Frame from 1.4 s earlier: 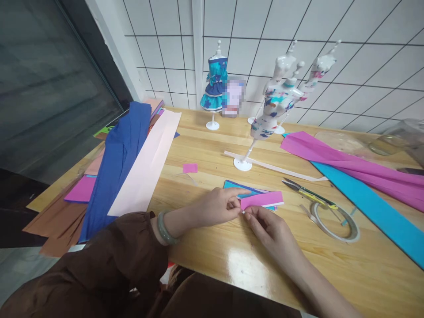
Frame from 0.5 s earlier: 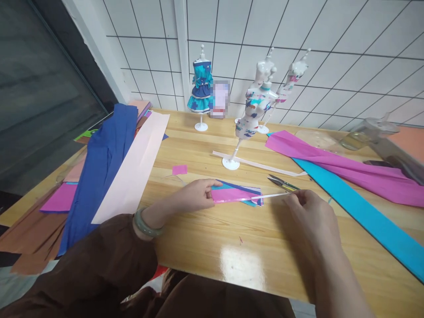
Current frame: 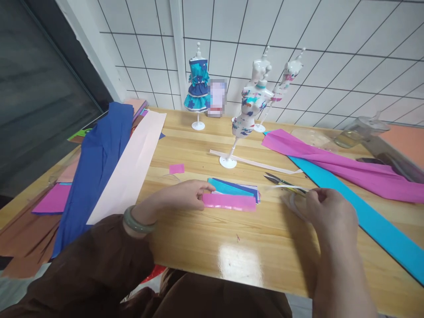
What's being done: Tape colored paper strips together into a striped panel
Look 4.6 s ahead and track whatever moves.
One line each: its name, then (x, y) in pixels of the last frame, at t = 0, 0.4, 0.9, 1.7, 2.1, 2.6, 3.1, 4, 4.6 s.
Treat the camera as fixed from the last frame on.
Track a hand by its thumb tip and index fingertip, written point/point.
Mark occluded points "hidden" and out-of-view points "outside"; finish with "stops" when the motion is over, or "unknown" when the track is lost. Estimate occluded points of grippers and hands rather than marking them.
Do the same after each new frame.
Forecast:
pink paper strip: (229, 202) (227, 207) (226, 206) (223, 210) (223, 208) (224, 210) (228, 211) stops
turquoise paper strip: (230, 188) (230, 188) (230, 188) (230, 190) (232, 187) (245, 194) (235, 191) (235, 194) (235, 223)
left hand: (202, 207)/(216, 191) (197, 208)/(215, 192) (198, 208)/(214, 191) (211, 183)/(210, 181) (214, 181)/(210, 182) (226, 194)/(218, 193) (226, 197)/(218, 193) (225, 203)/(220, 199) (213, 223)/(218, 225)
right hand: (311, 193)/(308, 197) (309, 192)/(312, 194) (244, 211)/(236, 209) (240, 215)/(232, 213) (240, 214)/(232, 212) (240, 212)/(232, 211) (246, 208)/(243, 210) (254, 202)/(253, 187) (234, 231)/(230, 211)

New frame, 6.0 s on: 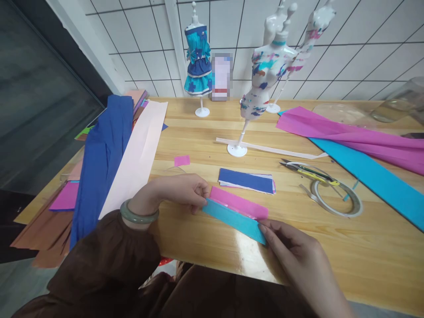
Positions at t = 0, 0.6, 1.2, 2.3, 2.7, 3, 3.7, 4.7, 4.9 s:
turquoise paper strip: (235, 220) (235, 220) (235, 218) (234, 216) (233, 217) (233, 217) (233, 216) (245, 222) (249, 224)
left hand: (201, 205)/(202, 207) (204, 204)/(202, 207) (205, 202)/(203, 206) (206, 200)/(203, 204) (206, 200)/(202, 204) (204, 201)/(203, 205) (207, 199)/(203, 204) (237, 212)/(241, 212) (242, 218)/(243, 217)
right hand: (262, 229)/(256, 227) (264, 226)/(262, 222) (264, 226)/(263, 215) (265, 224)/(261, 212) (264, 224)/(259, 212) (264, 226)/(259, 215) stops

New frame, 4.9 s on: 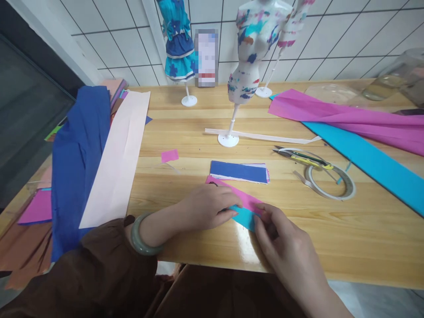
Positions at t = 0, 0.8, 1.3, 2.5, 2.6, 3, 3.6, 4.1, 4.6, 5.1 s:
pink paper strip: (240, 195) (238, 196) (238, 198) (235, 198) (234, 197) (232, 199) (255, 210) stops
turquoise paper strip: (243, 217) (248, 220) (233, 214) (222, 214) (221, 215) (221, 220) (231, 222) stops
dark blue and pale pink paper strips: (238, 171) (238, 171) (238, 171) (238, 171) (238, 171) (238, 173) (236, 173) (237, 176) (238, 201) (238, 201)
left hand: (236, 213)/(238, 211) (240, 225)/(244, 215) (228, 187)/(233, 180) (221, 178)/(222, 172) (213, 165)/(216, 164) (215, 172)/(216, 166) (209, 162)/(213, 160) (211, 163)/(213, 156) (225, 186)/(226, 173) (226, 185)/(226, 176)
right hand: (258, 220)/(255, 208) (271, 233)/(268, 219) (259, 241)/(253, 220) (250, 251)/(244, 223) (252, 250)/(244, 223) (262, 233)/(251, 216) (274, 193)/(270, 189) (329, 180)/(334, 176) (327, 187)/(324, 182) (307, 202)/(296, 194)

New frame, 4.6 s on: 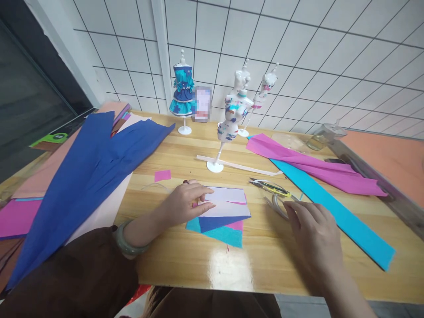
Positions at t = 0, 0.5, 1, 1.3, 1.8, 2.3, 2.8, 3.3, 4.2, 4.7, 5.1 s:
black thread snips: (263, 184) (263, 184) (263, 184) (263, 184) (263, 184) (263, 184) (258, 194) (260, 191) (263, 186) stops
length of white double-sided tape: hidden (263, 204) (255, 199) (249, 195) (236, 203) (238, 206) (233, 199) (230, 195) (224, 190) (224, 194) (226, 197)
left hand: (212, 205)/(213, 194) (212, 205)/(213, 197) (213, 205)/(214, 198) (216, 211)/(218, 200) (227, 216)/(228, 215) (230, 214)/(228, 215) (223, 198)/(219, 199) (218, 194)/(214, 193) (210, 188)/(207, 188) (205, 185)/(202, 186) (201, 179)/(197, 179)
right hand: (287, 210)/(285, 207) (274, 222)/(267, 216) (260, 220)/(253, 215) (242, 212)/(235, 205) (233, 213)/(224, 221) (255, 205)/(242, 205) (264, 200)/(262, 199) (253, 195)/(248, 192) (252, 198)/(240, 188) (241, 207)/(230, 192) (242, 210)/(237, 202)

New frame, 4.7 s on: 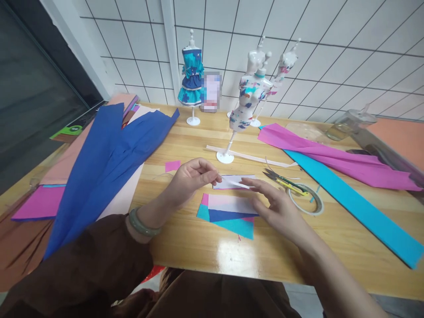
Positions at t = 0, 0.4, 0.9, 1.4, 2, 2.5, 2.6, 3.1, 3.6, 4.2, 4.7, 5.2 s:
length of white double-sided tape: (236, 184) (238, 186) (241, 191) (241, 189) (245, 195) (242, 203) (245, 207) (247, 212) (244, 213) (242, 216) (244, 212) (248, 212)
left hand: (217, 174)/(214, 175) (213, 168)/(209, 169) (220, 177)/(216, 177) (220, 179)/(216, 180) (226, 191)/(231, 187) (228, 192)/(229, 189) (227, 190)/(228, 187) (231, 200)/(236, 196) (231, 200)/(230, 209) (226, 193)/(223, 202) (226, 189)/(221, 198) (226, 200)/(227, 199)
right hand: (252, 198)/(241, 182) (254, 200)/(249, 192) (268, 217)/(259, 210) (270, 218)/(268, 209) (257, 213)/(250, 208) (258, 228)/(254, 245) (260, 230)/(254, 247) (264, 228)/(254, 242) (258, 229)/(249, 240) (258, 237)/(246, 235) (268, 238)/(256, 236) (274, 232)/(270, 225)

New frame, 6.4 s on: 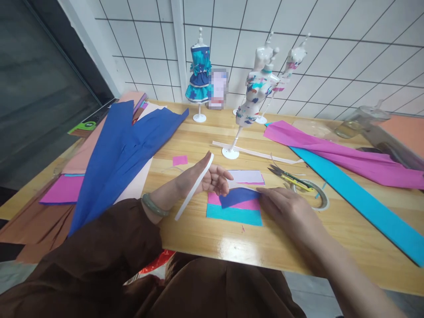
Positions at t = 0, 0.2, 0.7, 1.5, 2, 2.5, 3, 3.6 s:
dark blue and pale pink paper strips: (240, 196) (249, 176) (245, 171) stops
length of white double-sided tape: (195, 186) (190, 185) (250, 186) (247, 201) (250, 205) (263, 215) (259, 216) (257, 220)
left hand: (204, 150)/(231, 180) (203, 149)/(230, 180) (225, 164)/(230, 181) (229, 186)/(227, 188) (231, 186)/(229, 187) (236, 215)/(237, 213) (226, 225)/(238, 220) (231, 199)/(233, 198)
right hand: (266, 199)/(257, 190) (275, 181)/(267, 175) (265, 192)/(259, 182) (264, 220)/(259, 219) (274, 222)/(271, 221) (291, 224)/(290, 222) (289, 223)/(285, 224) (299, 248)/(290, 235)

